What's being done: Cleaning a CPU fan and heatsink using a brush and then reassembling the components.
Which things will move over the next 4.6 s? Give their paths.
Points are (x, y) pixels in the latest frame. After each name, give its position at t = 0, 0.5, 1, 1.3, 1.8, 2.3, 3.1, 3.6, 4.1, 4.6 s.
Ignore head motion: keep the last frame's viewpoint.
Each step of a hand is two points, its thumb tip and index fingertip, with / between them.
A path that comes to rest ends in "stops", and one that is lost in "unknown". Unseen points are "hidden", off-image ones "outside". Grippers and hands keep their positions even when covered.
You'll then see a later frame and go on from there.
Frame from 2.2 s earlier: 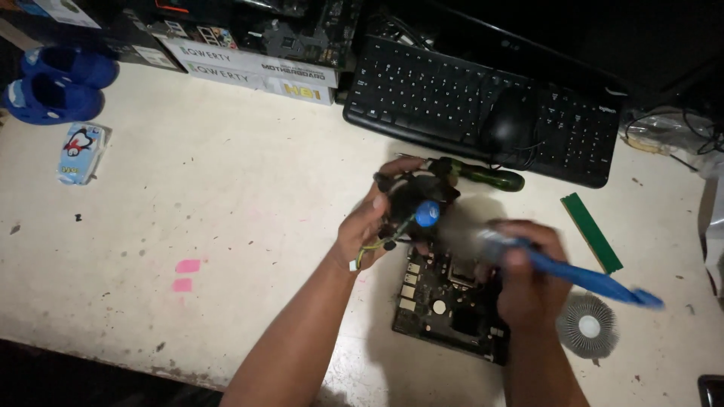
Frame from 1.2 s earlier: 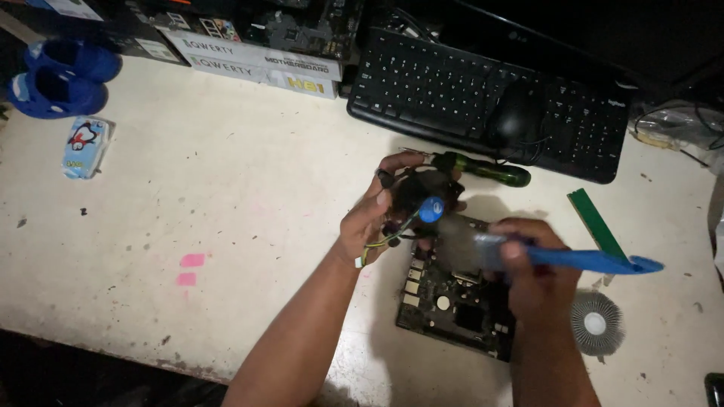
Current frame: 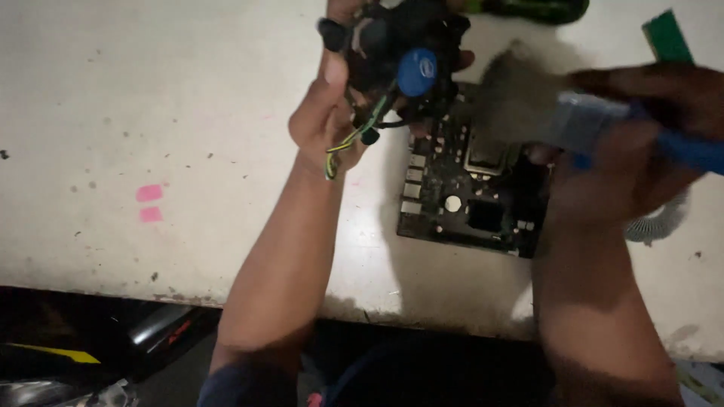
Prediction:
black CPU fan with blue label: (400, 59) (423, 64) (426, 61) (431, 64) (426, 70) (405, 40) (412, 272) outside outside outside
blue-handled paintbrush: (639, 133) (612, 137) (639, 115) (642, 115) (658, 128) (546, 185) (618, 297) outside outside outside
left hand: (338, 67)/outside (364, 80)/outside (374, 80)/outside (382, 85)/(427, 2) (383, 88)/(427, 6) (372, 88)/outside (425, 317)/(329, 205) (426, 397)/outside outside outside
right hand: (619, 128)/(616, 90) (576, 123)/(554, 104) (584, 109)/(570, 88) (591, 105)/(577, 84) (599, 108)/(576, 102) (500, 158)/(497, 125) (562, 266)/(553, 238) (572, 400)/(571, 338) outside/(613, 354) outside

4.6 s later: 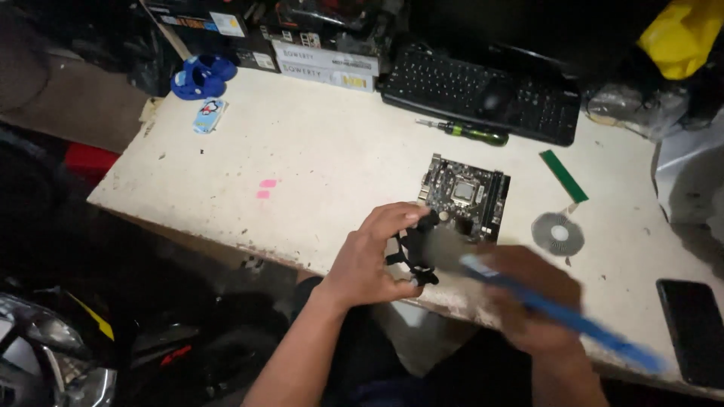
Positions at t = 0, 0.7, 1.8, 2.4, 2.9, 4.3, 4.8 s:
black CPU fan with blue label: (419, 246) (421, 251) (283, 181) (209, 162) (204, 143) (395, 143) (408, 151)
blue-handled paintbrush: (532, 298) (567, 283) hidden (350, 191) (361, 158) (503, 180) (514, 171)
left hand: (421, 279)/(415, 220) (417, 288)/(403, 214) (249, 188)/(258, 151) (171, 176)/(177, 138) (155, 155)/(168, 108) (365, 149)/(397, 115) (382, 147)/(414, 124)
right hand: (500, 273)/(494, 261) (530, 263)/(526, 244) unknown

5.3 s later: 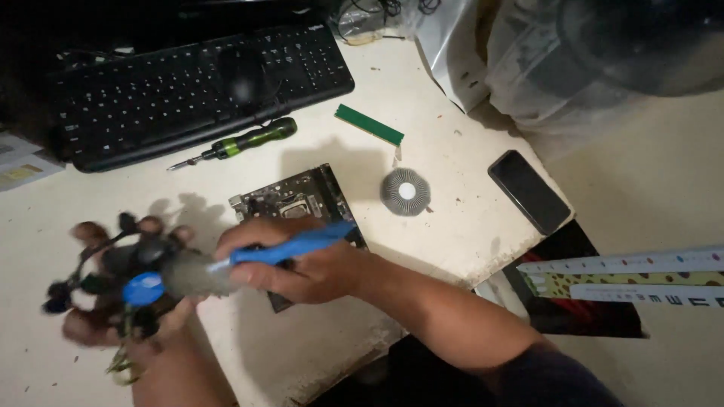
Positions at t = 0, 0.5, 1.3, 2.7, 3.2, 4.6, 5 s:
black CPU fan with blue label: (130, 280) (117, 345) (218, 373) outside outside outside (179, 385)
blue-handled paintbrush: (262, 256) (320, 254) (416, 300) (395, 334) (430, 339) (413, 271) (403, 261)
left hand: (67, 328)/(77, 235) (106, 352)/(97, 291) outside/(198, 339) outside outside outside (253, 399)/outside
right hand: (247, 261)/(230, 249) (290, 268)/(274, 259) (374, 311)/(364, 298) (357, 355)/(346, 344) (392, 361)/(366, 344) (401, 262)/(358, 271) (362, 294)/(329, 268)

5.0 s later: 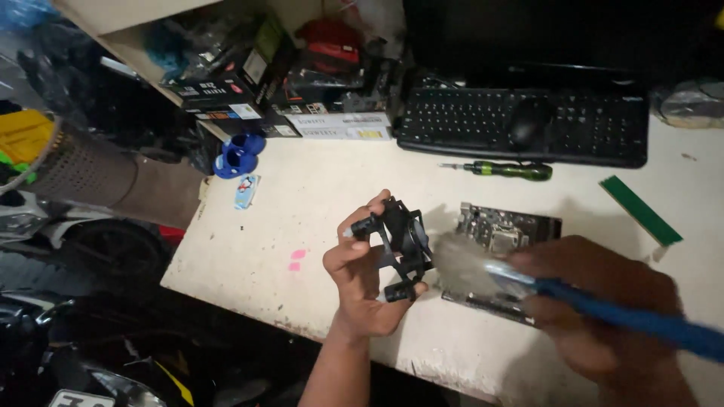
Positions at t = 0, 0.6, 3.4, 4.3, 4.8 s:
black CPU fan with blue label: (402, 244) (402, 170) (432, 159) (417, 160) (433, 171)
blue-handled paintbrush: (571, 298) (516, 237) (588, 217) (598, 219) (604, 221)
left hand: (419, 285)/(368, 249) (423, 210)/(365, 173) (419, 182)/(460, 162) (398, 186)/(409, 143) (415, 203)/(424, 137)
right hand: (518, 297)/(507, 263) (475, 240)/(461, 200) (612, 194)/(588, 185) unknown

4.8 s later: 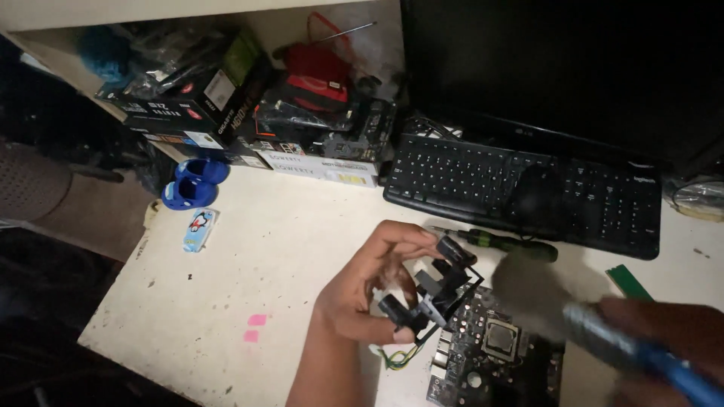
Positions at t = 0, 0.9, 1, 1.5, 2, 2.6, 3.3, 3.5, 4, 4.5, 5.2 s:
black CPU fan with blue label: (439, 292) (427, 311) (434, 314) (417, 298) (426, 293) (415, 296) (364, 372) (369, 405) (357, 379) (359, 367) (371, 382)
blue-handled paintbrush: (628, 346) (621, 361) (580, 380) (608, 343) (640, 351) (658, 391) outside outside outside outside outside
left hand: (411, 329)/(430, 245) (403, 353)/(426, 250) (406, 356)/(439, 253) (395, 332)/(427, 238) (389, 316)/(434, 221) (401, 341)/(412, 226) outside/(402, 313) outside/(409, 352) outside/(396, 333) outside/(393, 317) outside/(412, 332)
right hand: (590, 292)/(630, 357) (610, 395)/(574, 320) (596, 406)/(556, 350) (559, 324)/(550, 311) (607, 332)/(592, 298) (663, 366)/(626, 355) outside outside/(723, 380) outside/(696, 392) outside outside

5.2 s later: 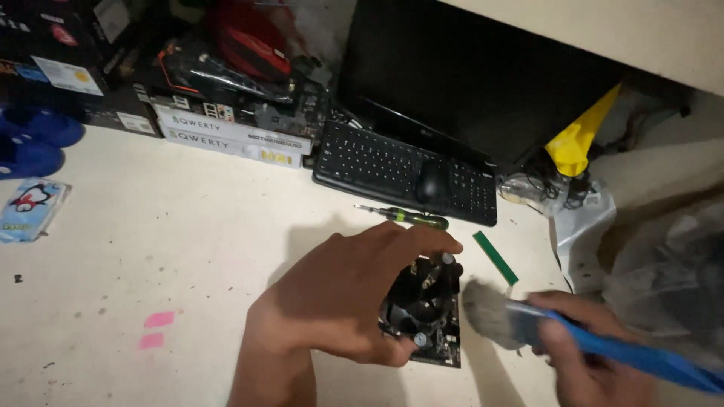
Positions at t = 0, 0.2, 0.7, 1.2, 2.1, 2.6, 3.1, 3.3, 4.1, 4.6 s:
black CPU fan with blue label: (421, 297) (415, 301) (411, 294) (420, 301) (375, 249) (448, 231) (425, 205) (407, 189) (371, 244) (349, 248)
blue-handled paintbrush: (577, 336) (556, 356) (560, 330) (598, 355) (482, 336) (508, 329) (590, 307) (596, 344) (490, 310) (453, 310)
left hand: (407, 344)/(453, 249) (401, 348)/(447, 251) (395, 340)/(443, 244) (404, 355)/(446, 245) (302, 274)/(330, 177) (401, 211)/(434, 170) (365, 184)/(396, 151) (357, 177)/(371, 143) (353, 239)/(361, 221) (320, 236)/(332, 218)
right hand: (546, 321)/(536, 302) (521, 334)/(509, 315) (532, 318)/(522, 300) (585, 330)/(542, 344) (518, 314)/(507, 304) unknown

